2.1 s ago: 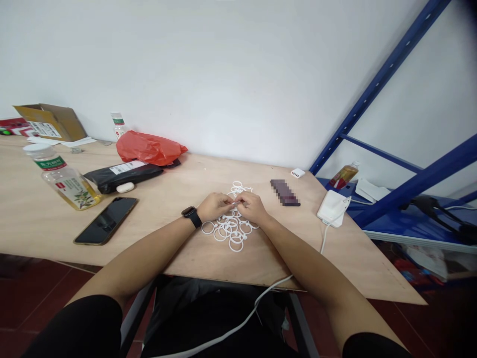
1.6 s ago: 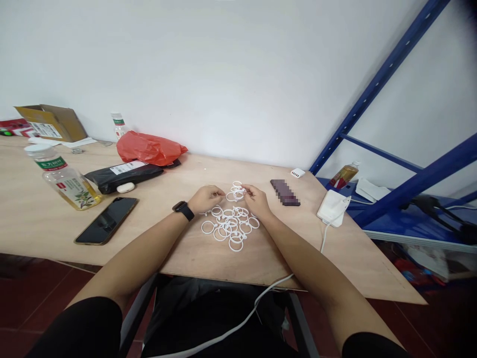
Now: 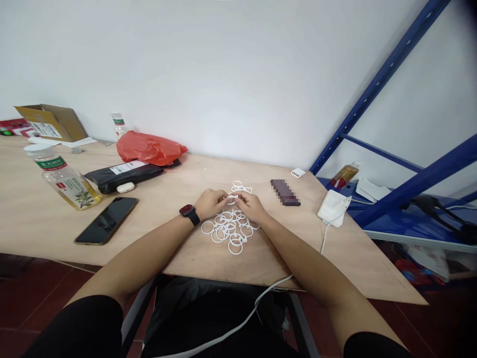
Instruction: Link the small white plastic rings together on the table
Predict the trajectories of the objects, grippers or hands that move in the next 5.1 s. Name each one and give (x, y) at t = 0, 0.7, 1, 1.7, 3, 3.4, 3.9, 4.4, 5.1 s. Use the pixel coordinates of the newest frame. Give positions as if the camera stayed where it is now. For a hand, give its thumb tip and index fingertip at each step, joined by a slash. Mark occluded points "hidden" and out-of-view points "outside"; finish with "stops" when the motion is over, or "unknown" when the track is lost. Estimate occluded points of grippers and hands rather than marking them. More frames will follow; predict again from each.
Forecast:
white plastic ring: (232, 200) (235, 202) (238, 198) (241, 191) hidden hidden hidden hidden hidden
white plastic ring: hidden hidden hidden (223, 200) (232, 200) (233, 203) (234, 204) (241, 190) hidden
left hand: (230, 198)/(228, 201) (234, 205)/(230, 208) (230, 202)/(231, 204) (220, 196)/(223, 195) (233, 202)/(225, 205) (234, 205)/(225, 209) (236, 209)/(227, 213) (232, 212)/(232, 208) (226, 199)/(227, 198)
right hand: (236, 199)/(230, 195) (241, 200)/(232, 201) (244, 195)/(236, 190) (248, 191)/(243, 186) (237, 200)/(231, 194) (240, 201)/(231, 198) (241, 201)/(232, 202) (246, 191)/(243, 184) (234, 204)/(226, 197)

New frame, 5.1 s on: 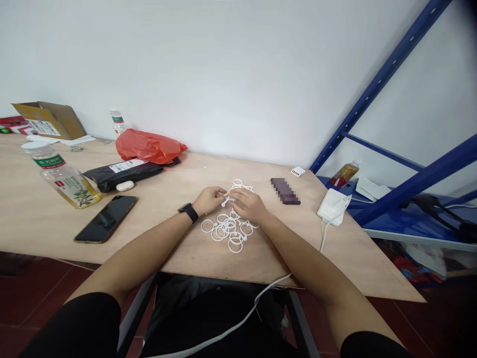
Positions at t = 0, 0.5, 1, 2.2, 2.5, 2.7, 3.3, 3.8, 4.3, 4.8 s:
white plastic ring: (226, 200) (236, 199) (232, 198) (231, 199) (238, 190) (240, 190) hidden hidden hidden hidden
white plastic ring: hidden hidden hidden hidden hidden (234, 211) (234, 203) (232, 200) stops
left hand: (226, 198)/(227, 196) (231, 199)/(234, 193) (230, 197)/(234, 194) (226, 199)/(233, 196) (228, 202)/(234, 199) (230, 211)/(237, 208) (227, 201)/(231, 200) (227, 200)/(233, 197) (226, 200)/(233, 199) (224, 198)/(231, 200)
right hand: (233, 202)/(226, 196) (239, 196)/(233, 193) (233, 199)/(230, 197) (233, 199)/(231, 199) (242, 192)/(241, 188) (242, 193)/(241, 184) (237, 196)/(233, 195) (235, 200)/(232, 200) (233, 201)/(231, 200) (230, 204)/(231, 205)

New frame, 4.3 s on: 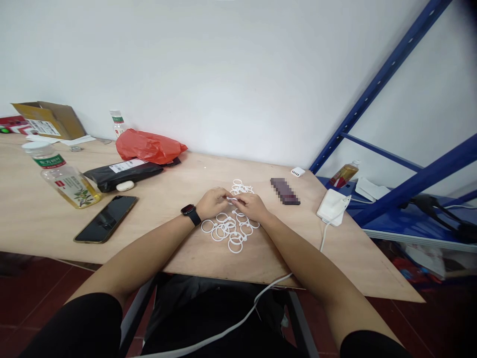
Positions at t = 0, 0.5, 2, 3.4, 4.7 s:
white plastic ring: (232, 200) (230, 201) (227, 186) hidden hidden
white plastic ring: hidden hidden (233, 210) (230, 200) (227, 193)
left hand: (226, 200)/(233, 199) (224, 198)/(232, 200) (230, 213)/(232, 210) (227, 199)/(232, 199) (225, 197)/(233, 190)
right hand: (233, 202)/(231, 201) (230, 204)/(231, 205) (243, 192)/(237, 190) (234, 199)/(232, 200) (238, 196)/(237, 196)

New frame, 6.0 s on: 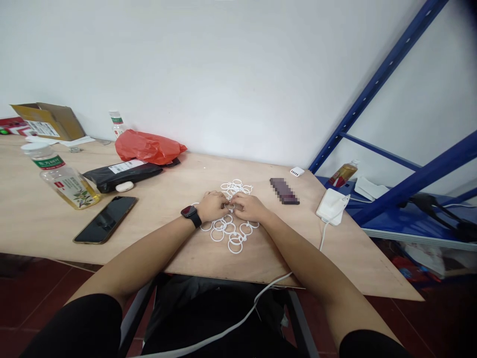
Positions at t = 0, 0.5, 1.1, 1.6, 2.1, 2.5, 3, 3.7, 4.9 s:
white plastic ring: (230, 208) (231, 201) (235, 204) (239, 192) hidden hidden hidden hidden hidden
white plastic ring: hidden hidden (197, 205) (197, 206) (197, 207) (222, 201) (231, 203) (232, 204) (238, 194)
left hand: (227, 208)/(229, 206) (232, 201)/(230, 204) (236, 207)/(232, 211) (218, 195)/(221, 194) (200, 204)/(205, 201) (216, 196)/(217, 197) (229, 201)/(231, 197) (231, 205)/(229, 205) (225, 208)/(226, 208)
right hand: (236, 209)/(229, 205) (235, 201)/(231, 198) (238, 205)/(234, 205) (245, 191)/(241, 185) (246, 190)/(242, 187) (238, 196)/(235, 191) (235, 200)/(229, 196) (239, 203)/(230, 203) (240, 194)/(236, 193)

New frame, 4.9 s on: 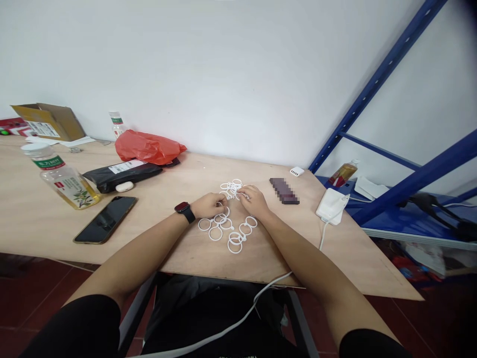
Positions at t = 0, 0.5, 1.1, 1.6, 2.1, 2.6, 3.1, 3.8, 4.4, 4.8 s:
white plastic ring: (224, 211) (225, 201) (230, 202) (231, 202) (234, 205) (233, 198) (239, 192) hidden hidden hidden
white plastic ring: hidden hidden hidden hidden hidden (217, 212) (220, 210) (231, 204) (232, 203) (231, 195)
left hand: (224, 208)/(225, 208) (228, 199)/(225, 201) (228, 201)/(229, 203) (231, 204)/(226, 208) (234, 208)/(229, 212) (226, 200)/(230, 197) (218, 205)/(220, 206) (227, 203)/(230, 200) (231, 205)/(229, 206) (229, 202)/(226, 202)
right hand: (240, 194)/(236, 193) (234, 202)/(229, 196) (234, 203)/(231, 201) (234, 202)/(229, 198) (237, 206)/(237, 208) (240, 199)/(235, 196) (245, 192)/(242, 183) (234, 201)/(229, 196) (238, 204)/(230, 202) (240, 200)/(232, 193)

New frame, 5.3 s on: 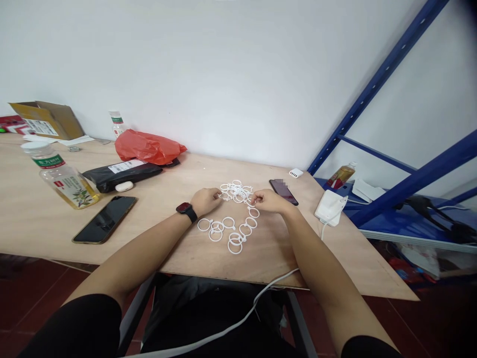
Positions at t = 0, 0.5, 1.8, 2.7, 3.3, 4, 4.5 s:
white plastic ring: (253, 211) (243, 202) (234, 205) (239, 193) hidden hidden hidden
white plastic ring: (229, 223) (229, 223) (229, 223) (227, 220) (227, 200) (229, 202) (233, 203)
left hand: (221, 198)/(221, 196) (230, 204)/(231, 200) (234, 208)/(230, 211) (228, 216)/(228, 217) (225, 195)/(226, 191) (229, 197)/(226, 198) (231, 203)/(227, 203)
right hand: (257, 205)/(251, 206) (245, 200)/(243, 200) (239, 203)/(232, 205) (245, 193)/(240, 187) (231, 204)/(231, 202) (235, 201)/(230, 198) (238, 201)/(234, 201)

